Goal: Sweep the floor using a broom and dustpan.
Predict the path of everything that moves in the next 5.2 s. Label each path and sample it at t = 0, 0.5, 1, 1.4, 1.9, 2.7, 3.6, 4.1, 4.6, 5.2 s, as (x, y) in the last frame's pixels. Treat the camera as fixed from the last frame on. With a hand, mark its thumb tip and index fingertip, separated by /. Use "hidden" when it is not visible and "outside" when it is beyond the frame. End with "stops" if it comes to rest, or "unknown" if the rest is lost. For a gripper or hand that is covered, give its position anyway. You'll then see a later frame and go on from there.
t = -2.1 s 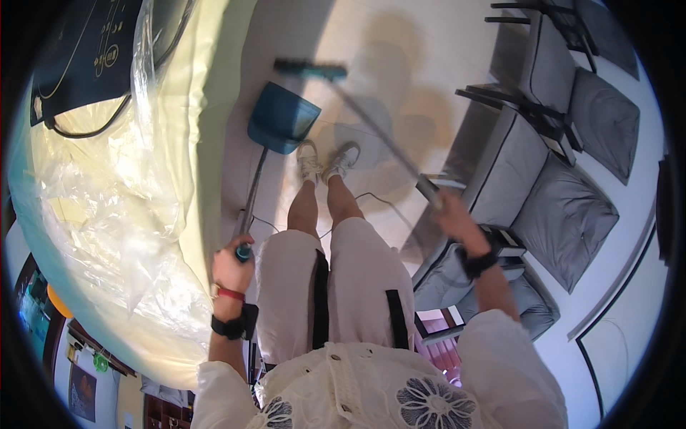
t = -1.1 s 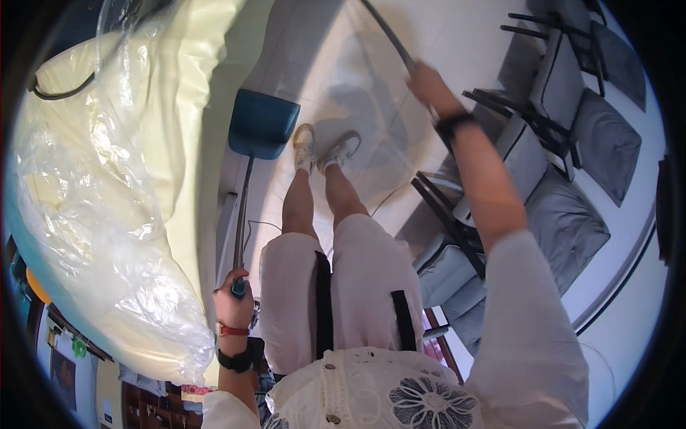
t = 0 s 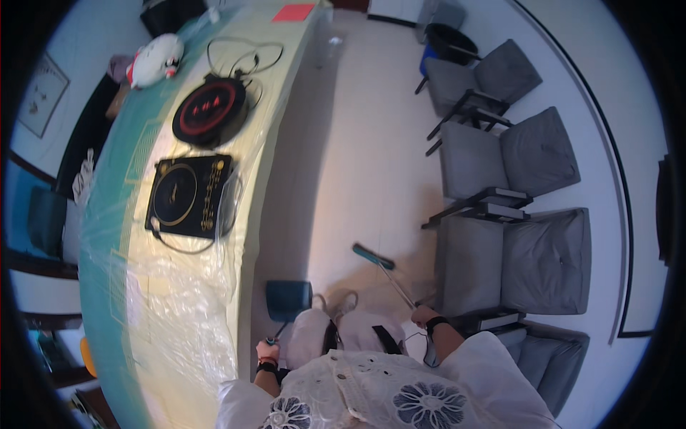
teal broom with metal handle: (390, 279) (407, 299) (410, 277) (417, 199) (431, 161) (417, 150) (350, 125) stops
blue long-handled dustpan: (288, 305) (315, 247) (331, 189) (339, 148) (348, 120) (418, 79) (412, 88) (412, 88) (409, 94) (408, 101)
left hand: (275, 340)/(275, 336) (292, 277)/(288, 275) (307, 203)/(301, 205) (313, 163)/(315, 162) (329, 117)/(328, 117) (394, 61)/(395, 62) (424, 64)/(431, 53) (425, 72)/(437, 66) (407, 65)/(407, 59) (420, 57)/(417, 55)
right hand: (417, 323)/(417, 323) (412, 338)/(415, 342) (417, 321)/(419, 324) (422, 251)/(423, 255) (429, 196)/(430, 198) (391, 143)/(384, 138) (322, 98)/(318, 97) (320, 99)/(317, 96) (318, 95)/(316, 94) (320, 91)/(316, 87)

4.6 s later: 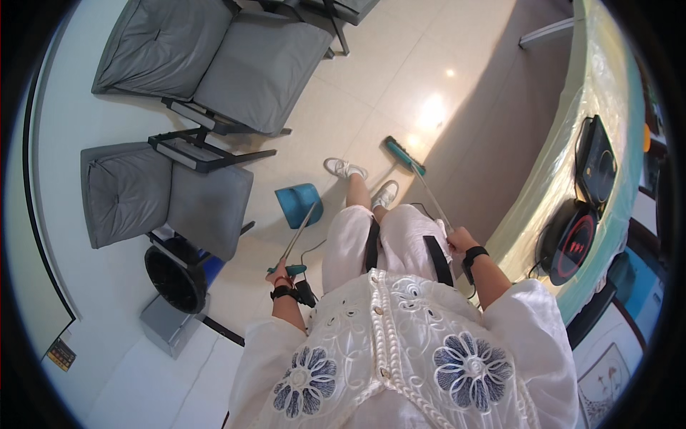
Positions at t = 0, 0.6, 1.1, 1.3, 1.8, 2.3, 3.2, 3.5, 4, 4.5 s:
teal broom with metal handle: (423, 184) (422, 186) (415, 197) (407, 201) (401, 210) (399, 207) (401, 206) (406, 201) (426, 168) (332, 110)
blue long-handled dustpan: (301, 208) (306, 200) (317, 194) (315, 191) (321, 192) (319, 192) (320, 191) (317, 190) (311, 183) (303, 188)
left hand: (281, 256)/(272, 268) (251, 265)/(255, 271) (251, 277)/(252, 282) (251, 282)/(255, 287) (248, 281)/(252, 290) (242, 282)/(247, 292) (244, 278)/(249, 290) (243, 281)/(246, 291) (238, 283)/(253, 294) (228, 294)/(244, 304)
right hand: (445, 241)/(447, 244) (444, 245)/(446, 253) (423, 272)/(426, 279) (413, 281)/(418, 287) (399, 290)/(403, 295) (396, 289)/(399, 293) (399, 288)/(401, 293) (413, 286)/(417, 287) (460, 249)/(463, 259) (373, 144)/(380, 152)

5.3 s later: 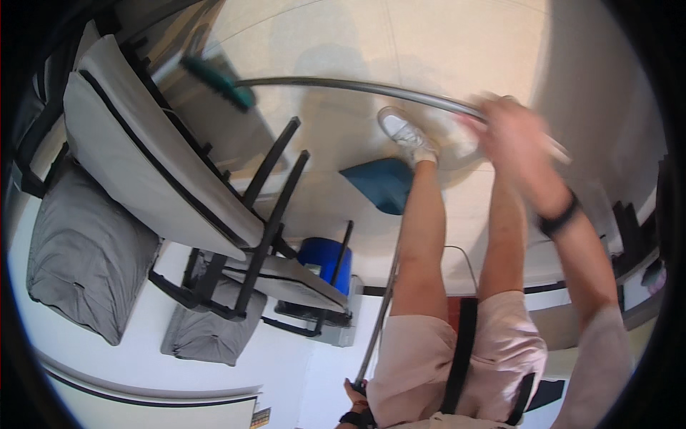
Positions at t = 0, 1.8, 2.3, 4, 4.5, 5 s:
teal broom with metal handle: (327, 84) (297, 94) (367, 80) (292, 109) (304, 92) (260, 115)
blue long-handled dustpan: (387, 188) (404, 187) (394, 187) hidden hidden hidden
right hand: (478, 122)/(494, 124) (399, 114)/(388, 106) (533, 127)/(524, 103) (347, 91)/(342, 88) (417, 84)/(417, 75) (350, 91)/(353, 83)

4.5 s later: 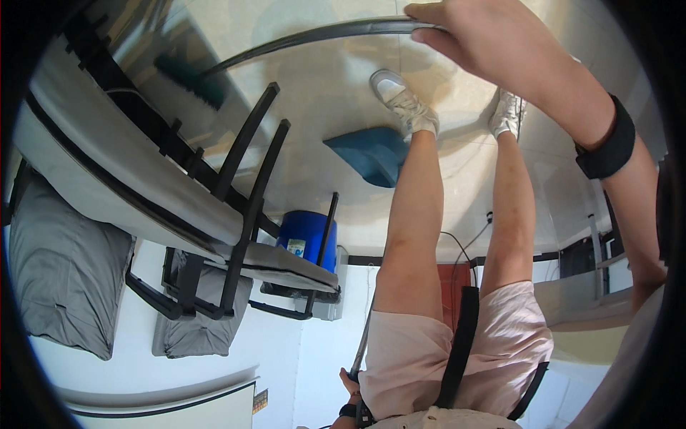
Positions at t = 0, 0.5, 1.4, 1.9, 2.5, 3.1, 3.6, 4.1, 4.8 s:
teal broom with metal handle: (273, 46) (216, 84) (259, 65) (259, 80) (526, 24) (266, 70) (310, 79) outside (388, 14)
blue long-handled dustpan: hidden hidden (380, 163) (373, 169) (383, 164) (378, 166) (379, 168) (378, 173) (375, 181)
right hand: (436, 38)/(434, 27) (334, 45)/(339, 36) (436, 91)/(440, 85) (524, 164)/(516, 141) (632, 256)/(638, 236) (460, 80)/(465, 73) (556, 166)/(550, 137) unknown

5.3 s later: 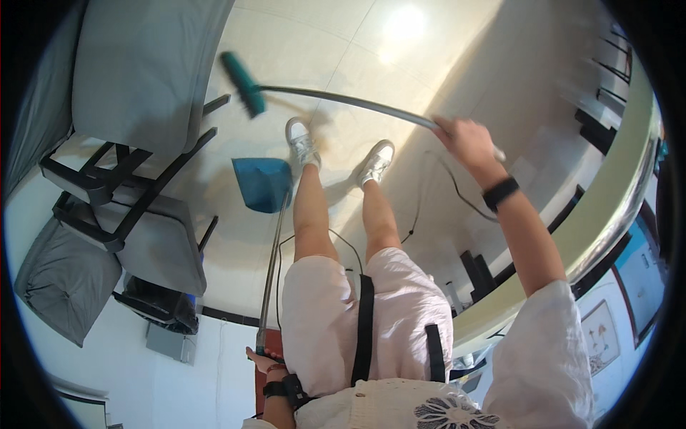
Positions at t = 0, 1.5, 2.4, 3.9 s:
teal broom with metal handle: (322, 94) (274, 211) (286, 186) (373, 28)
blue long-handled dustpan: (266, 188) (278, 268) (271, 253) (265, 86)
left hand: (243, 345)/(263, 352) (269, 367)/(274, 361) (269, 360)/(278, 364) (204, 287)/(212, 274)
right hand: (443, 128)/(443, 120) (326, 174)/(327, 172) (372, 147)/(376, 147) (472, 159)/(473, 154)

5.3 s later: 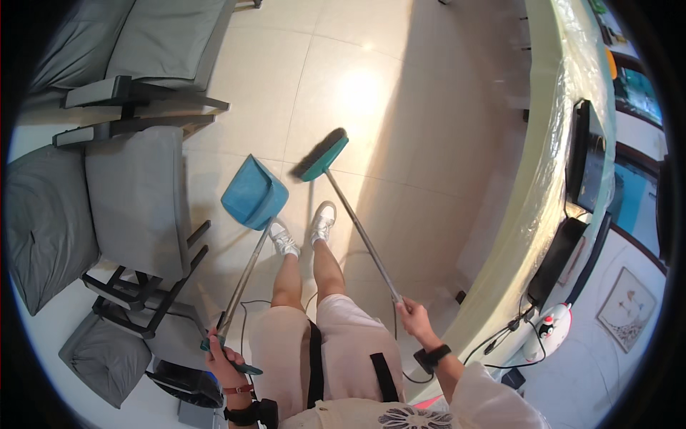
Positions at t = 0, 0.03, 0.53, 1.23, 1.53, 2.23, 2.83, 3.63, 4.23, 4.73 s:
teal broom with metal handle: (346, 204) (345, 203) (365, 95) (455, 119) (378, 166) (423, 248) (416, 243) (393, 151) (305, 256) (294, 248)
blue long-handled dustpan: (256, 199) (256, 200) (254, 206) (262, 210) (257, 217) (248, 247) (251, 246) (250, 265) (247, 280) (238, 288)
left hand: (210, 335)/(215, 327) (209, 336)/(214, 328) (211, 341)/(215, 332) (203, 344)/(207, 334) (195, 341)/(198, 332) (193, 345)/(195, 336) (192, 344)/(194, 336) (211, 359)/(210, 355) (227, 367)/(225, 362) (229, 372)/(226, 367)
right hand: (398, 303)/(401, 300) (399, 300)/(401, 299) (377, 173)/(383, 172) (444, 174)/(446, 187) (382, 240)/(389, 242) (392, 295)/(392, 301) (395, 301)/(392, 308) (399, 208)/(402, 211) (369, 329)/(372, 335) (347, 316)/(352, 315)

